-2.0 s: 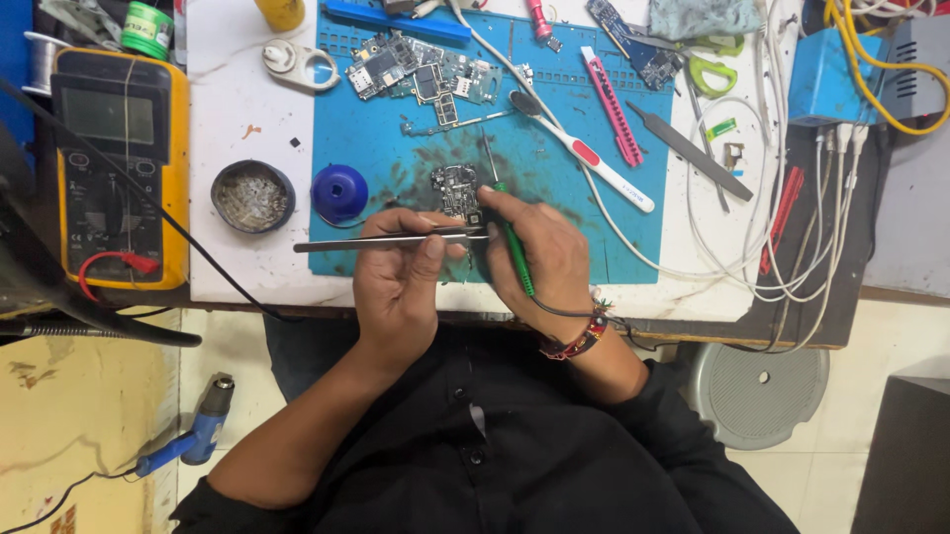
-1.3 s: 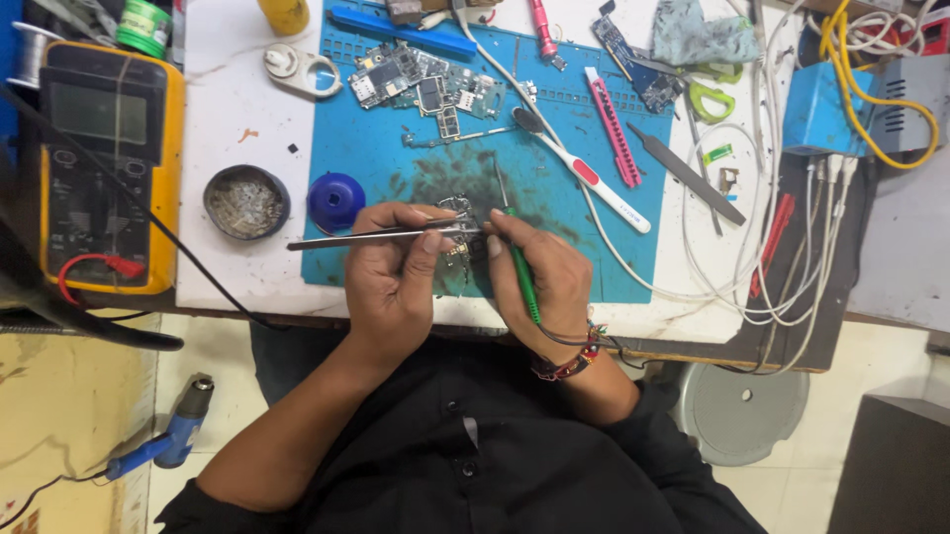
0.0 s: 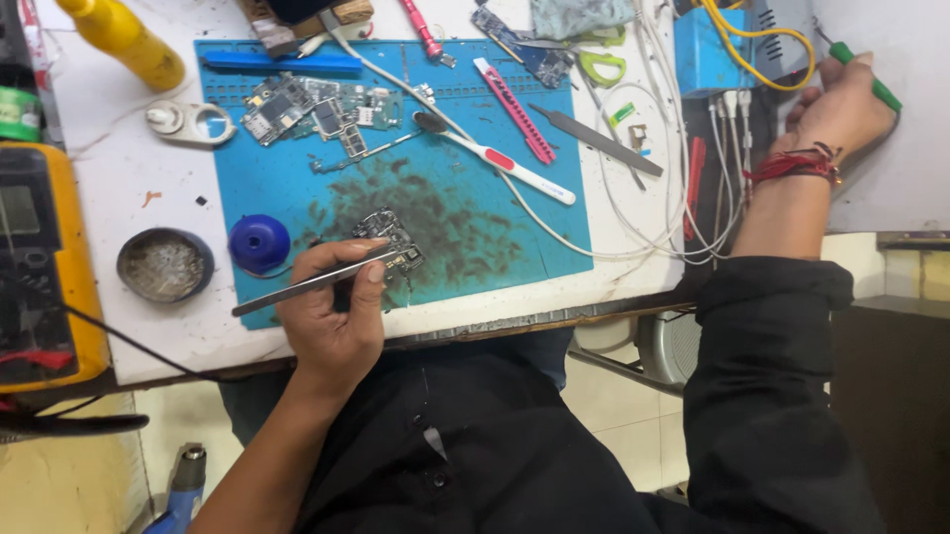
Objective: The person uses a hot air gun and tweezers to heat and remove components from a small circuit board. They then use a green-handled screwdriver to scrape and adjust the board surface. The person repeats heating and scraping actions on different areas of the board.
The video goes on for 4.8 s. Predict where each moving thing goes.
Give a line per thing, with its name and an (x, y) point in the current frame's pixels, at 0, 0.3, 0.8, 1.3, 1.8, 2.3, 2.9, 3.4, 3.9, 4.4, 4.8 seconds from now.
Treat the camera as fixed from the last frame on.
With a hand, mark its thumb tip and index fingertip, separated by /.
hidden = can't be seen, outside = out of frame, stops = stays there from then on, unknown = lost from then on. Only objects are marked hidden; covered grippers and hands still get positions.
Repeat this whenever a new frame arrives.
metal tweezers: (318, 282) (325, 278) (364, 314) (396, 356) (424, 270) (444, 271) (406, 305) (458, 283) (501, 264) (479, 249) (469, 252)
green-handled soldering tool: (861, 74) (855, 28) hidden hidden hidden hidden hidden hidden hidden hidden hidden
black and yellow hot air gun: outside outside outside outside outside (92, 364) (361, 308) (250, 382) (248, 155) (239, 168) (239, 168)
left hand: (376, 263)/(362, 251) (380, 265)/(367, 254) (408, 288)/(385, 263) (434, 359)/(388, 307) outside outside (353, 410)/(332, 400) (266, 425)/(211, 343) (189, 35)/(232, 112) (209, 69)/(244, 120) (224, 72)/(258, 130)
right hand: (870, 57)/(835, 61) (887, 26)/(857, 24) (489, 269)/(498, 233) (403, 334)/(398, 283) (363, 299)/(396, 227) (393, 266)/(409, 223) (388, 300)/(379, 287) (360, 352)/(387, 310) (465, 257)/(476, 230) (447, 244)/(454, 227) (440, 249)/(443, 233)

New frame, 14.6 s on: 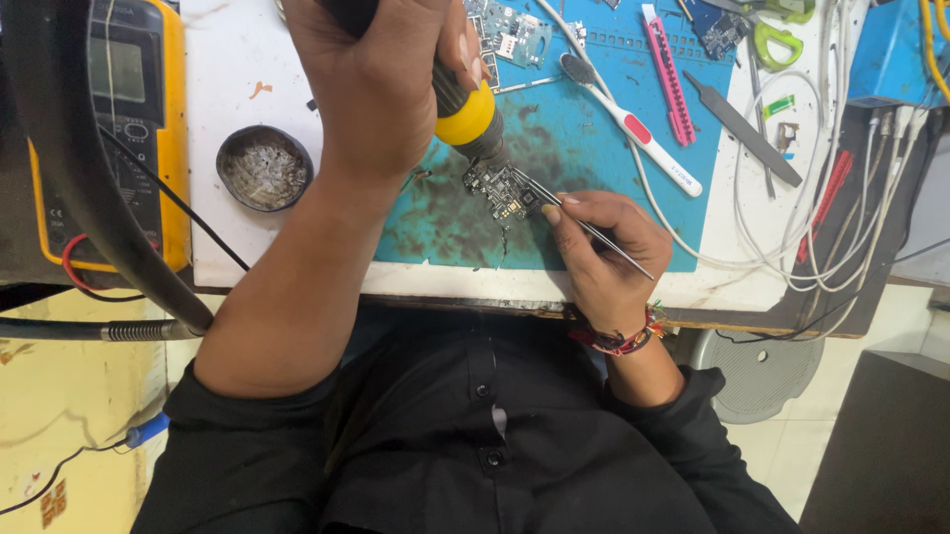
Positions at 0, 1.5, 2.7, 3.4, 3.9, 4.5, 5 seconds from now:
metal tweezers: (583, 224) (585, 225) (587, 224) (614, 220) (605, 234) (615, 237) (627, 235)
black and yellow hot air gun: (441, 83) (443, 84) (450, 88) hidden outside outside outside
left hand: outside/(451, 30) outside/(452, 42) outside/(449, 29) (172, 278)/(291, 245) outside (435, 274)/(391, 237) (480, 232)/(495, 151)
right hand: (556, 214)/(570, 203) (558, 213)/(571, 202) (564, 211)/(577, 203) (587, 208)/(607, 198) (574, 224)/(594, 210) (588, 227)/(611, 215) (598, 227)/(628, 215)

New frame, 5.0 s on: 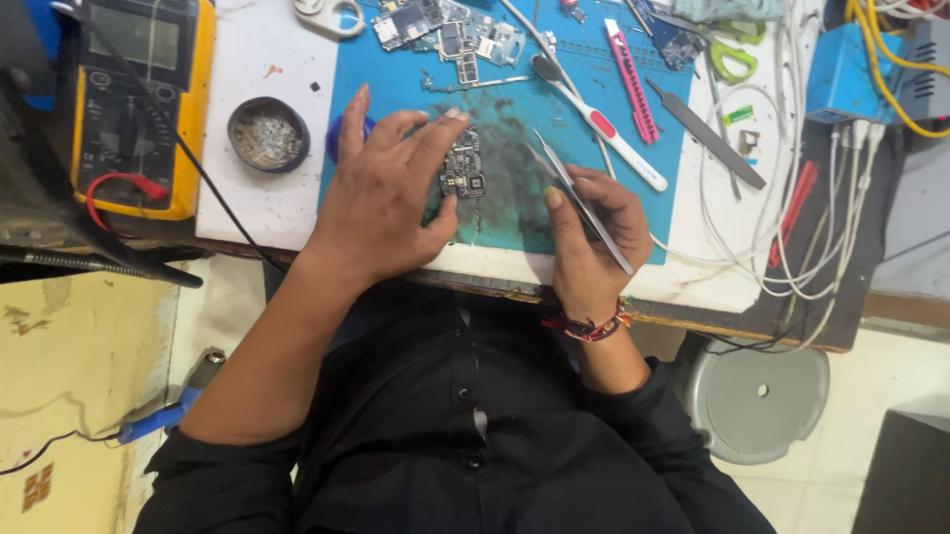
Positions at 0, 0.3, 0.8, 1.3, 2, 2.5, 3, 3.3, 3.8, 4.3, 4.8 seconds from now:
metal tweezers: (580, 203) (541, 252) (477, 222) (380, 148) (372, 160) (377, 161) (367, 165) (335, 167) (349, 168) (397, 177) (397, 175)
green-handled soldering tool: hidden hidden hidden hidden outside outside (929, 250) (519, 126) (509, 139) (554, 214) (549, 212)
left hand: (453, 202)/(460, 121) (481, 234)/(501, 195) (448, 210)/(456, 182) (422, 161)/(408, 140) (417, 166)/(399, 146) (420, 166)/(404, 151) (415, 168)/(401, 155) (376, 164)/(355, 149) (397, 165)/(379, 148) (441, 171)/(429, 162) (443, 172)/(431, 162)
right hand: (555, 197)/(580, 185) (507, 229)/(520, 217) (489, 235)/(502, 204) (477, 237)/(470, 218) (692, 184)/(686, 170) outside outside (495, 214)/(511, 145) (474, 189)/(491, 134) (554, 235)/(555, 213) (541, 235)/(548, 225)

